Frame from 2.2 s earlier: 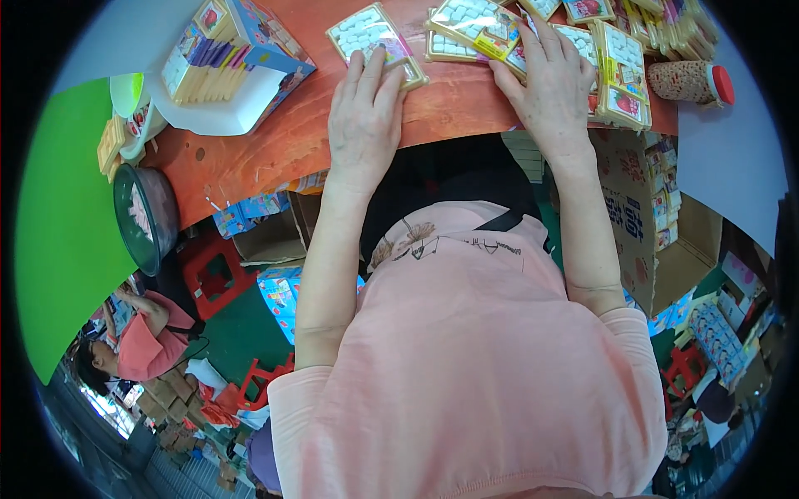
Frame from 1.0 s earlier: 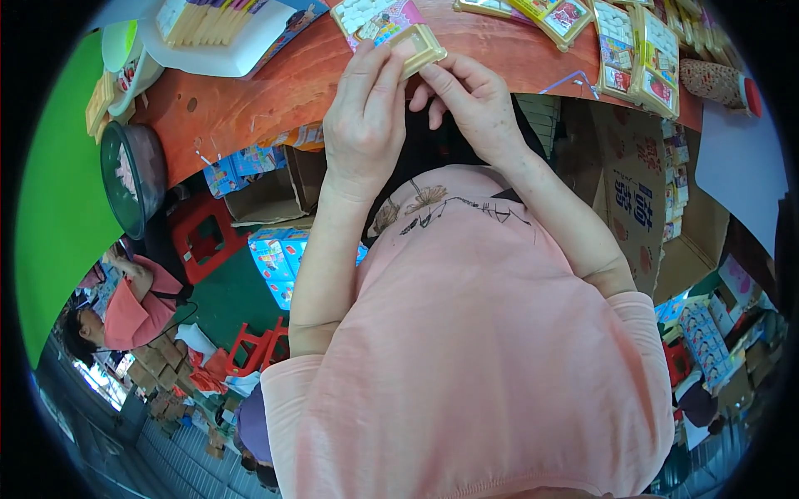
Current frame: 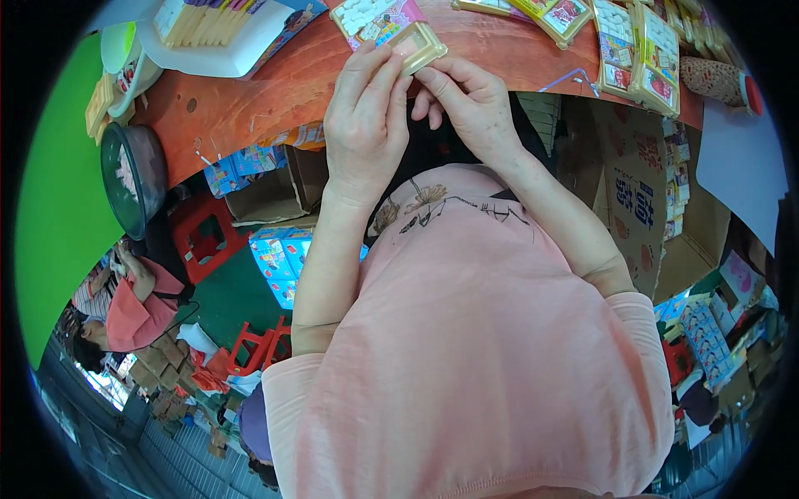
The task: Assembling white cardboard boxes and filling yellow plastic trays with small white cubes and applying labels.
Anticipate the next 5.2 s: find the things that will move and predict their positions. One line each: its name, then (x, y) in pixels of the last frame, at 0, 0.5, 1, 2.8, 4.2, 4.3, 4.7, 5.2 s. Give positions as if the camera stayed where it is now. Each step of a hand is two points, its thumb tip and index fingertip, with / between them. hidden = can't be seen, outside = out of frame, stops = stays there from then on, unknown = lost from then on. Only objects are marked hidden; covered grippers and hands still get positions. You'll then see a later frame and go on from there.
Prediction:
yellow plastic tray of white cubes with pink label: (388, 26) (389, 27) (389, 29) (398, 38) (404, 42) (402, 43) (400, 51) (413, 56)
left hand: (403, 79)/(400, 58) (404, 78)/(401, 59) (402, 78)/(401, 59) (430, 82)/(425, 66) (393, 101)/(383, 88) (380, 89)/(374, 79) (368, 92)/(366, 82) (398, 86)/(393, 71)
right hand: (422, 71)/(406, 68) (423, 73)/(407, 71) (422, 74)/(406, 72) (445, 93)/(457, 92) (427, 115)/(421, 63) (423, 118)/(413, 68) (430, 101)/(406, 64) (447, 71)/(439, 58)

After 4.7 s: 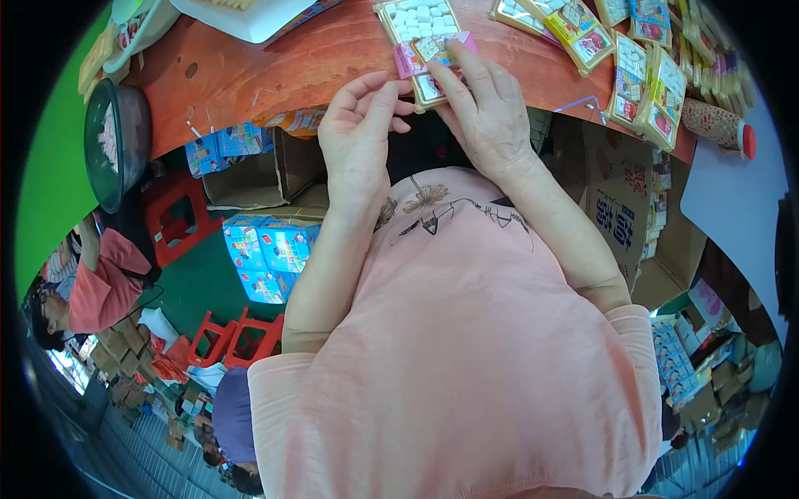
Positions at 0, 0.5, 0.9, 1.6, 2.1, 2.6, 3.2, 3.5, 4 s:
yellow plastic tray of white cubes with pink label: (428, 47) (443, 55) (401, 66) (420, 78) (419, 86) (425, 93) (434, 85) (460, 82) (464, 73)
left hand: (390, 82)/(386, 72) (424, 82)/(417, 66) (411, 79)/(406, 64) (432, 94)/(421, 77) (424, 94)/(413, 79) (427, 103)/(415, 85) (436, 97)/(421, 74) (456, 97)/(430, 71) (446, 102)/(433, 91)
right hand: (444, 102)/(433, 62) (475, 77)/(465, 62) (475, 90)/(492, 65) (460, 103)/(466, 91) (491, 83)/(493, 84) (493, 95)/(488, 88) (468, 110)/(476, 75) (483, 89)/(465, 80) (484, 96)/(483, 88)

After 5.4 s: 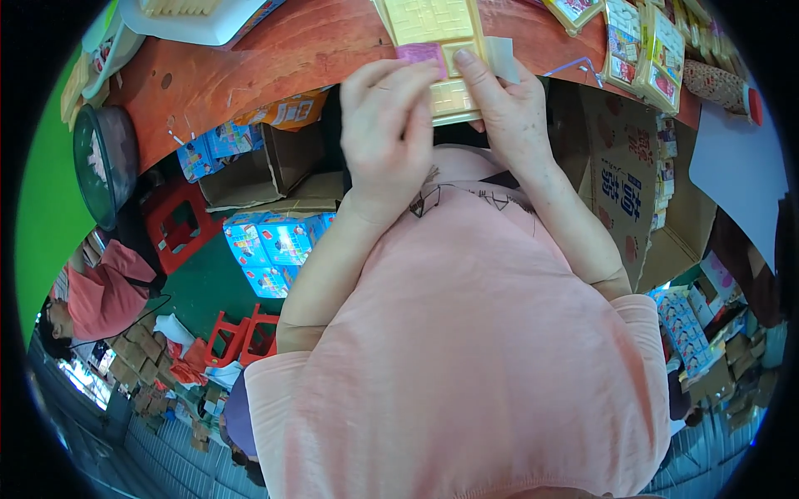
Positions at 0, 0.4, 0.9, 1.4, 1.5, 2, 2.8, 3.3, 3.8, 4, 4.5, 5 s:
yellow plastic tray of white cubes with pink label: (437, 52) (437, 57) (426, 68) (416, 64) (417, 64) (426, 67) (426, 67) (434, 65) (430, 62) (432, 60) (433, 62) (436, 54)
left hand: (427, 92)/(430, 75) (420, 86)/(418, 71) (414, 69)/(392, 62) (422, 60)/(422, 56) (420, 59)/(422, 54) (430, 65)/(432, 60) (424, 55)/(430, 56) (382, 45)/(427, 42) (381, 46)/(433, 45) (407, 52)/(433, 50) (430, 63)/(437, 52) (417, 51)/(443, 47)
right hand: (458, 53)/(449, 57) (461, 56)/(451, 58) (449, 66)/(437, 62) (457, 67)/(458, 30) (458, 67)/(461, 24) (468, 84)/(457, 64) (472, 96)/(457, 68) (461, 122)/(437, 77) (479, 99)/(452, 74) (491, 87)/(468, 69) (466, 77)/(472, 55) (463, 68)/(463, 54)

